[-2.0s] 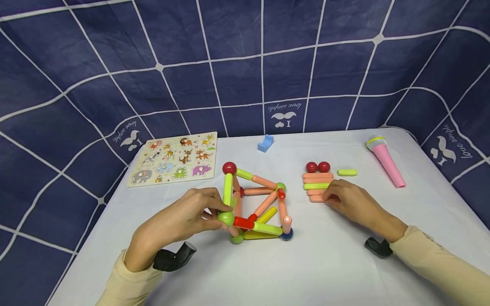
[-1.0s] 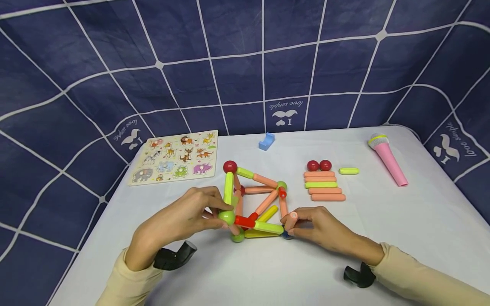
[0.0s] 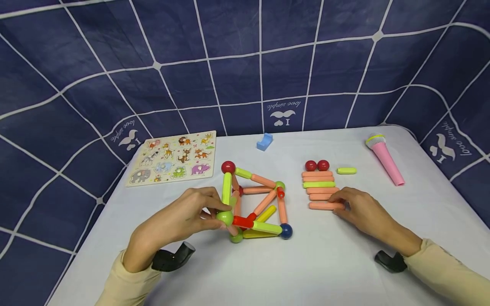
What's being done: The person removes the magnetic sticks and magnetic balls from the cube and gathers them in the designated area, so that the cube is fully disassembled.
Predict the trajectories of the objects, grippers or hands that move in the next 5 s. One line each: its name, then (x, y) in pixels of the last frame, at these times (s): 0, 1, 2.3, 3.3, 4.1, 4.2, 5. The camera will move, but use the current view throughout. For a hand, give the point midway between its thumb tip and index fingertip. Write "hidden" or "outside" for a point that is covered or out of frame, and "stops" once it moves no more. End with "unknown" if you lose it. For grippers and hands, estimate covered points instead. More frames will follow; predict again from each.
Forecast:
short red magnetic stick: (281, 194) (281, 194) (315, 176) (347, 178) stops
green magnetic ball: (224, 218) (225, 218) (225, 218) (225, 218) (225, 218) (225, 218) (250, 232)
long lime magnetic stick: (227, 190) (227, 190) (227, 190) (227, 190) (227, 190) (227, 190) (233, 209)
long pink magnetic stick: (232, 229) (232, 229) (232, 229) (232, 229) (232, 229) (232, 229) (254, 244)
long lime magnetic stick: (266, 228) (266, 228) (266, 228) (266, 228) (266, 228) (266, 228) (280, 221)
short red magnetic stick: (243, 223) (243, 223) (243, 223) (243, 223) (243, 223) (243, 223) (265, 227)
left hand: (225, 225) (226, 223) (226, 225) (226, 224) (222, 171) (226, 168) (216, 191)
right hand: (333, 209) (291, 196) (314, 180) (353, 180) (294, 230) (288, 237) (294, 217)

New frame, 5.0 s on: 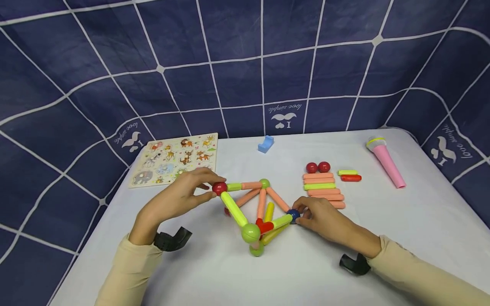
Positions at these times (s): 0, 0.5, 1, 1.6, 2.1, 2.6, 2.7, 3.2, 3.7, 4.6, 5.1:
green magnetic ball: (250, 233) (290, 228) (297, 222) (297, 220) (297, 220) (297, 220) (298, 220) (299, 220) (302, 220) (302, 215) (313, 209)
long lime magnetic stick: (234, 209) (258, 225) (264, 223) hidden hidden hidden hidden hidden (289, 222) stops
long lime magnetic stick: hidden (266, 233) (273, 272) stops
long pink magnetic stick: (255, 245) (286, 240) (293, 227) stops
long lime magnetic stick: (281, 222) (282, 205) (281, 198) stops
short red magnetic stick: (266, 228) (288, 214) (291, 209) stops
left hand: (217, 191) (224, 228) (231, 233) (291, 231) (292, 223) (293, 220) (293, 220) (294, 222) (292, 227) stops
right hand: (295, 219) (286, 198) (294, 195) (288, 225) (291, 225) (291, 226) (291, 226) (293, 225) (295, 224) (295, 219) (305, 212)

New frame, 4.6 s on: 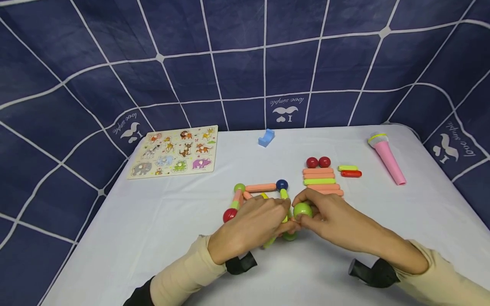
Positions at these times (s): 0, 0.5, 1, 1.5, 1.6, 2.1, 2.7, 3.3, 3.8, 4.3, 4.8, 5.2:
green magnetic ball: (302, 212) (313, 205) (345, 182) (362, 179) (362, 178) (357, 177) (349, 190) stops
long lime magnetic stick: (286, 219) (285, 219) (271, 216) (266, 218) (266, 218) (266, 218) (264, 217) (253, 227) (256, 223) (291, 189) (352, 175) (348, 180)
left hand: (289, 226) (290, 223) (280, 208) (236, 220) (236, 221) stops
right hand: (295, 215) (305, 208) (340, 183) (360, 178) (360, 178) (356, 175) (255, 217) (244, 228) (245, 228) (285, 193) (347, 175) (346, 180)

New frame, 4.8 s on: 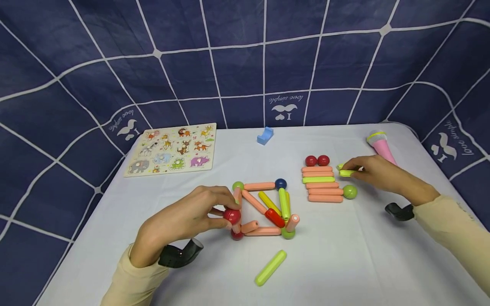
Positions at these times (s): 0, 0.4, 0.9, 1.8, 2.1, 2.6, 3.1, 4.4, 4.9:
long lime magnetic stick: (270, 268) (270, 268) (270, 268) (267, 276) (299, 263) (350, 197) (353, 171) stops
long pink magnetic stick: (292, 223) (292, 223) (292, 223) (292, 223) (292, 223) (292, 223) (292, 223) (291, 222) (296, 214)
right hand: (346, 174) (345, 179) (318, 189) (269, 277) (298, 267) (347, 202) (356, 170) (286, 233) (294, 223)

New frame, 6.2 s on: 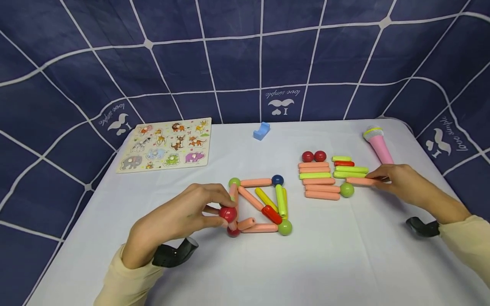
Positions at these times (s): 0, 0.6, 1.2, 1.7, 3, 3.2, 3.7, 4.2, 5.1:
long lime magnetic stick: (281, 201) (281, 201) (279, 195) (283, 188) (334, 172) (355, 168) (361, 156) (336, 151) (340, 152)
right hand: (371, 183) (334, 179) (276, 203) (283, 195) (333, 173) (353, 168) (360, 157) (334, 150) (285, 196)

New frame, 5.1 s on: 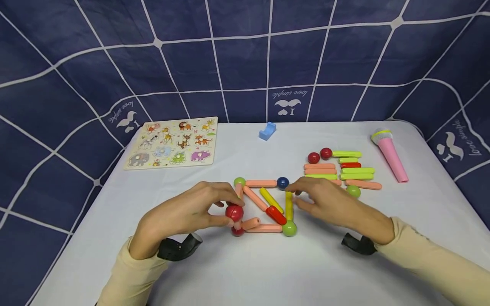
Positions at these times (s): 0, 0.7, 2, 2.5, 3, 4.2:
short red magnetic stick: (276, 215) (276, 215) (324, 204) (318, 202) (323, 204) (323, 204)
right hand: (290, 196) (275, 221) (331, 212) (313, 207) (243, 231) (248, 231)

